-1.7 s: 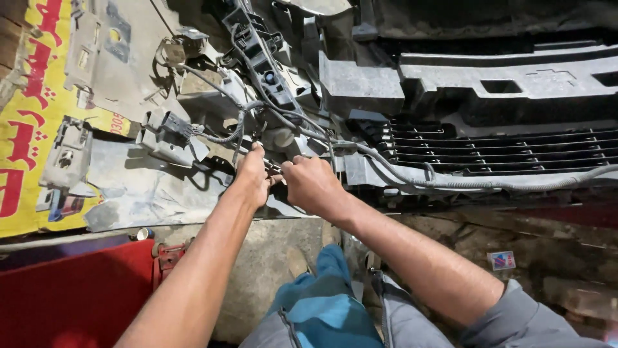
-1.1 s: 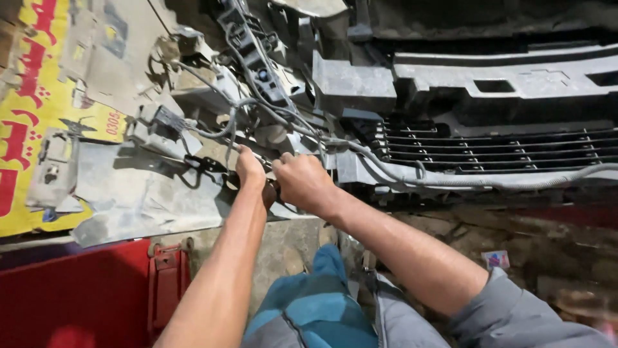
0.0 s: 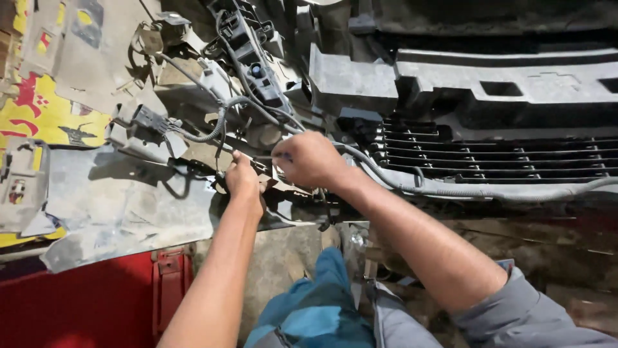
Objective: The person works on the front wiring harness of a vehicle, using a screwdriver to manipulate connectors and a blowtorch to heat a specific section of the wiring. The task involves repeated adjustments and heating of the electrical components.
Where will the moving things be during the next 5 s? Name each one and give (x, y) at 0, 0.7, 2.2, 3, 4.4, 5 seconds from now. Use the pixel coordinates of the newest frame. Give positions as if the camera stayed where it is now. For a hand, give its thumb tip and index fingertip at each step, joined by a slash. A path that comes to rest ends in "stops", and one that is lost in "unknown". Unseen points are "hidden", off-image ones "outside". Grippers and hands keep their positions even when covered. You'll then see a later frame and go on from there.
blue-handled screwdriver: (276, 157) (286, 148) (283, 144) (283, 152) (279, 147) (280, 148)
right hand: (276, 162)/(277, 160) (278, 155)/(272, 149) (278, 152)/(269, 146) (276, 157)/(272, 153) (273, 152)/(272, 149) (275, 154)/(267, 150)

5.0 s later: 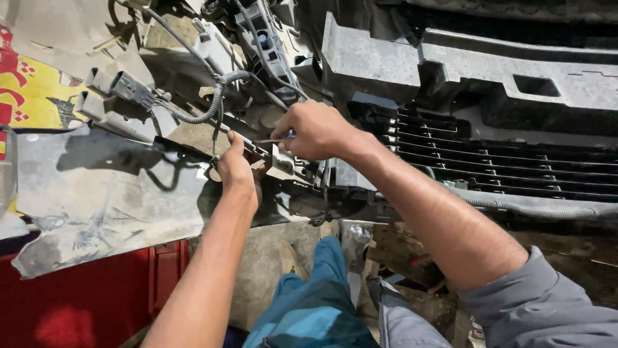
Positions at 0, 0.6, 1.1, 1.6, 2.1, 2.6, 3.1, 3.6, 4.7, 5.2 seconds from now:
blue-handled screwdriver: (284, 138) hidden hidden (269, 142) (287, 144) (273, 154) (282, 159) hidden hidden (471, 256)
car front bumper with grille and wiring harness: (371, 110) (371, 113) (368, 111) (372, 109) (370, 112) (369, 114) (372, 114) (366, 120) (352, 137) (362, 131)
left hand: (229, 134)/(249, 147) (228, 132)/(244, 146) (227, 135)/(251, 143) (228, 132)/(245, 144) (227, 140)/(240, 153) (227, 141)/(239, 153) (230, 136)/(242, 150) (227, 136)/(243, 146) (240, 146)/(241, 132) (249, 144)/(249, 131)
right hand: (278, 146)/(270, 139) (274, 142)/(271, 138) (272, 173)/(274, 172) (273, 151)/(276, 147) (288, 149)/(280, 140) (280, 159)/(274, 152) (287, 167)/(292, 166) (272, 182)/(270, 160) (270, 176)/(267, 154) (458, 239)/(444, 233)

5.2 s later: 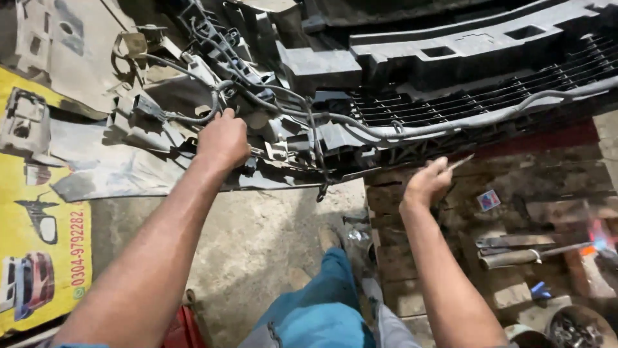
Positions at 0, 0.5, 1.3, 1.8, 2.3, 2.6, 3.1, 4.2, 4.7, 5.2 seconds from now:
blue-handled screwdriver: (452, 166) (412, 189) (402, 187) stops
left hand: (243, 146)/(238, 139) (241, 150)/(238, 142) (240, 169)/(241, 162) (235, 166)/(235, 163) (233, 169)/(235, 164) (236, 167)/(235, 170) (237, 149)/(242, 159) (242, 125)/(233, 133) (237, 142)/(232, 143) (241, 147)/(232, 142)
right hand: (438, 165)/(426, 168) (442, 169)/(451, 173) (263, 147)/(256, 144) (260, 133)/(262, 151) (271, 143)/(264, 154) (269, 141)/(263, 155) (261, 142)/(263, 154) (256, 145)/(256, 148) (253, 144)/(255, 149) (250, 145)/(255, 149)

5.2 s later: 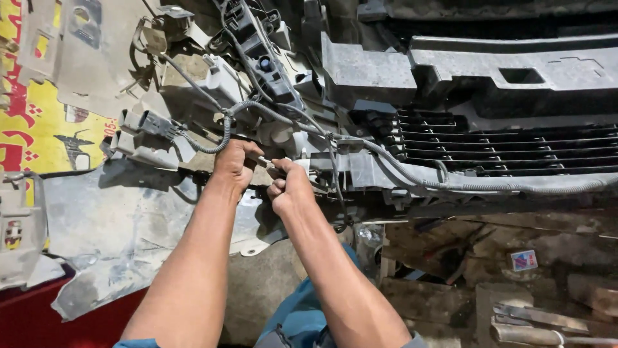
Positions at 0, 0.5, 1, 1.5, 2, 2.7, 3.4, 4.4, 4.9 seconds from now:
right hand: (273, 160)/(279, 165) (272, 163)/(275, 166) (274, 161)/(279, 164) (272, 162)/(288, 167) (273, 161)/(286, 167) (277, 163)/(290, 168) (277, 164)/(287, 164) (278, 166)/(287, 167) (276, 171)/(294, 172)

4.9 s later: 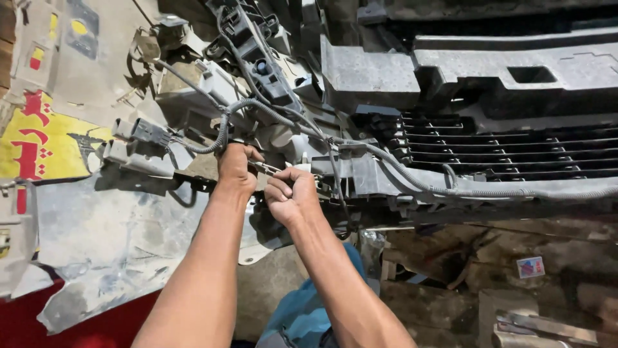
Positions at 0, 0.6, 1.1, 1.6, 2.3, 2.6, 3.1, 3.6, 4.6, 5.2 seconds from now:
right hand: (273, 173)/(291, 174) (274, 170)/(291, 173) (276, 170)/(290, 171) (275, 180)/(281, 184) (278, 176)/(279, 171) (277, 184)/(270, 170) (276, 186)/(272, 170) (278, 183)/(272, 170) (445, 215)/(442, 214) (441, 216)/(452, 223)

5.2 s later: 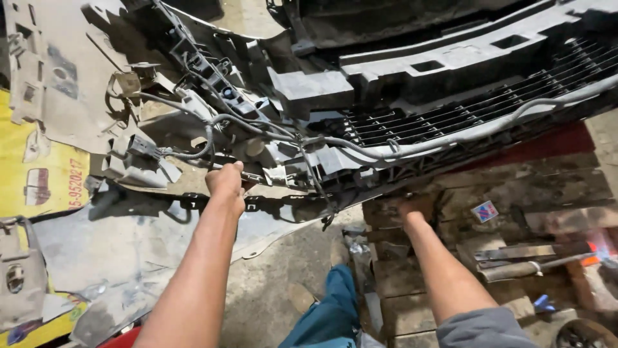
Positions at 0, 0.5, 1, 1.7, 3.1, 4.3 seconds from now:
blue-handled screwdriver: hidden (403, 111) (273, 160) hidden hidden hidden
right hand: (403, 196)/(414, 200) (396, 120)/(402, 116) (275, 167)/(270, 163) (263, 174)/(259, 167) (269, 175)/(268, 171) (275, 177)/(273, 173)

